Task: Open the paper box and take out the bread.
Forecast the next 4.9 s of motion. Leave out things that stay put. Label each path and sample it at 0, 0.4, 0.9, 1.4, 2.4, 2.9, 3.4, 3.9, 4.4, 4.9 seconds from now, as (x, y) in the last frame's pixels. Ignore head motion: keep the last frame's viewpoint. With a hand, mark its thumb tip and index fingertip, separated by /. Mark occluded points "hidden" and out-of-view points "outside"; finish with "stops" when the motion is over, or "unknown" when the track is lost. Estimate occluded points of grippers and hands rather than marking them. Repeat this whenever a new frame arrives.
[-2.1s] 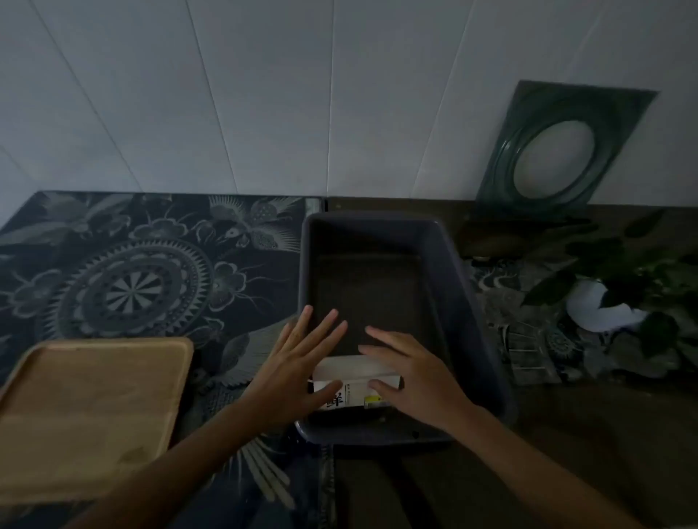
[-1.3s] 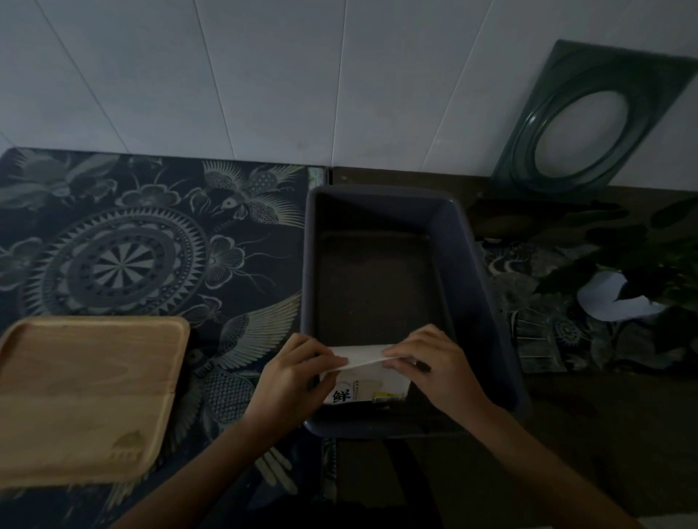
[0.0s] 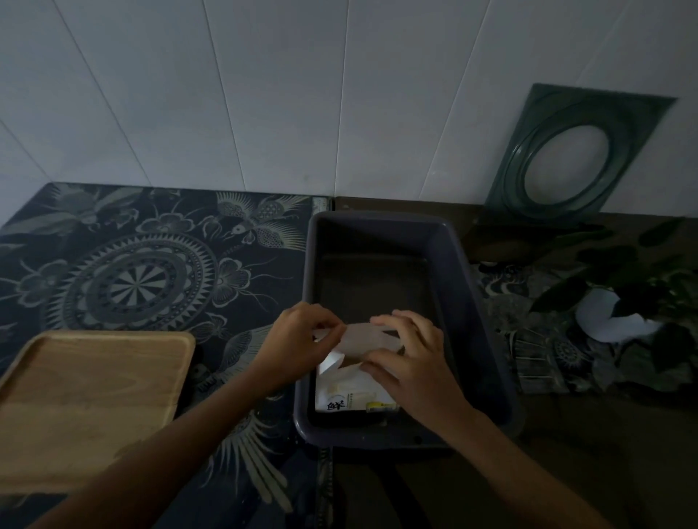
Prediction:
white paper bread bag: (353, 371) (357, 359) (358, 365) (352, 368) (356, 371) (352, 369) (351, 373) (367, 378) (366, 371) (366, 371)
slice of bread: hidden (359, 380) (359, 380) (359, 380) hidden hidden (355, 373) (386, 318) (335, 276) (153, 314)
left hand: (340, 327)/(344, 330) (331, 315)/(333, 313) (330, 307)/(331, 307) (342, 318)/(345, 315) (340, 324)/(339, 312) (340, 325)/(338, 318) (333, 324)/(331, 318) (328, 314)/(339, 315) (308, 302)/(312, 256) (143, 321)/(163, 290)
right hand: (365, 366)/(368, 361) (378, 396)/(380, 394) (393, 428)/(392, 426) (369, 345)/(371, 326) (333, 389)/(341, 343) (341, 382)/(346, 339) (360, 369)/(351, 323) (387, 310)/(398, 267) (355, 259)/(357, 216) (183, 293)/(202, 261)

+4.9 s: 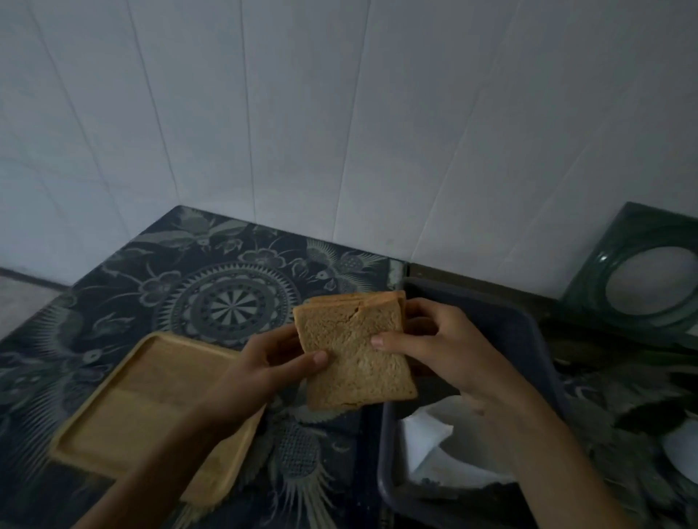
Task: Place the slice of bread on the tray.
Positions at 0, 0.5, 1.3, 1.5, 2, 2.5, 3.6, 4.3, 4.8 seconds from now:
slice of bread: (354, 353) (217, 407) (201, 441) (198, 442) (199, 440) (183, 418) (116, 419) (109, 420) (107, 419)
left hand: (323, 353)/(336, 330) (195, 398)/(206, 389) (183, 430)/(193, 426) (182, 427)/(193, 425) (174, 432)/(180, 422) (156, 412)/(162, 401) (92, 401)/(100, 399) (75, 404)/(56, 426) (71, 404)/(75, 408)
right hand: (373, 341)/(378, 315) (233, 396)/(252, 384) (211, 431)/(227, 427) (214, 429)/(227, 424) (216, 440)/(229, 435) (205, 416)/(214, 409) (139, 417)/(151, 413) (130, 426)/(149, 422) (131, 422)/(151, 421)

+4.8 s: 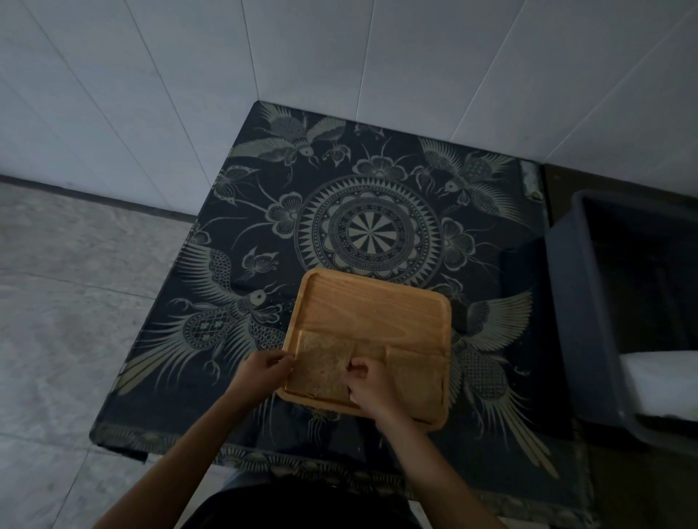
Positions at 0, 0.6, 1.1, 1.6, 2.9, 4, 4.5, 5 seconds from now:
slice of bread: (417, 384) (417, 384) (417, 384) (415, 387) (346, 308) (332, 311) (332, 307) (333, 306)
left hand: (291, 358)/(300, 364) (345, 340)/(344, 336) (388, 360)/(384, 356) (392, 377)/(388, 364) (322, 299)/(323, 287) (311, 293)/(310, 287) (313, 288)/(313, 280) (376, 338)/(372, 322)
right hand: (342, 368)/(349, 361) (417, 338)/(410, 340) (457, 362)/(450, 365) (439, 377)/(439, 374) (363, 309)/(371, 300) (354, 308)/(360, 300) (366, 302)/(371, 298) (434, 338)/(436, 335)

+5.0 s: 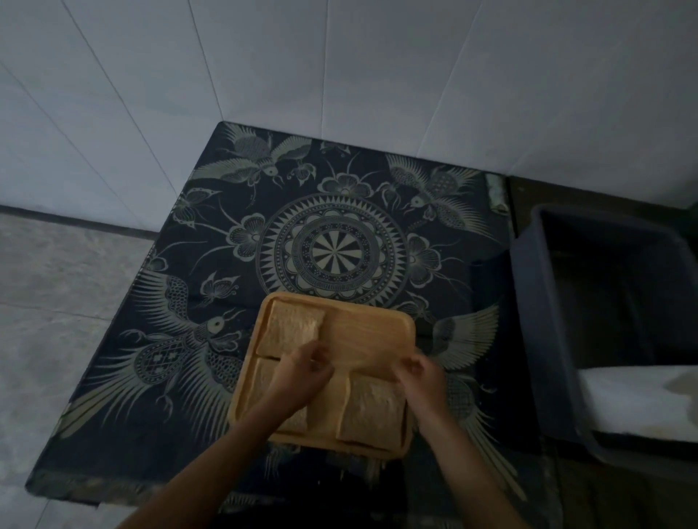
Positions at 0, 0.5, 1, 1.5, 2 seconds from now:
slice of bread: (373, 412) (371, 414) (371, 412) (375, 402) (382, 354)
left hand: (332, 364)/(329, 347) (351, 403)/(346, 398) (345, 412)/(345, 404) (349, 402)/(348, 394) (356, 352)/(359, 347)
right hand: (393, 361)/(396, 357) (393, 404)/(393, 403) (389, 407)/(399, 398) (391, 398)/(398, 393) (399, 352)/(404, 347)

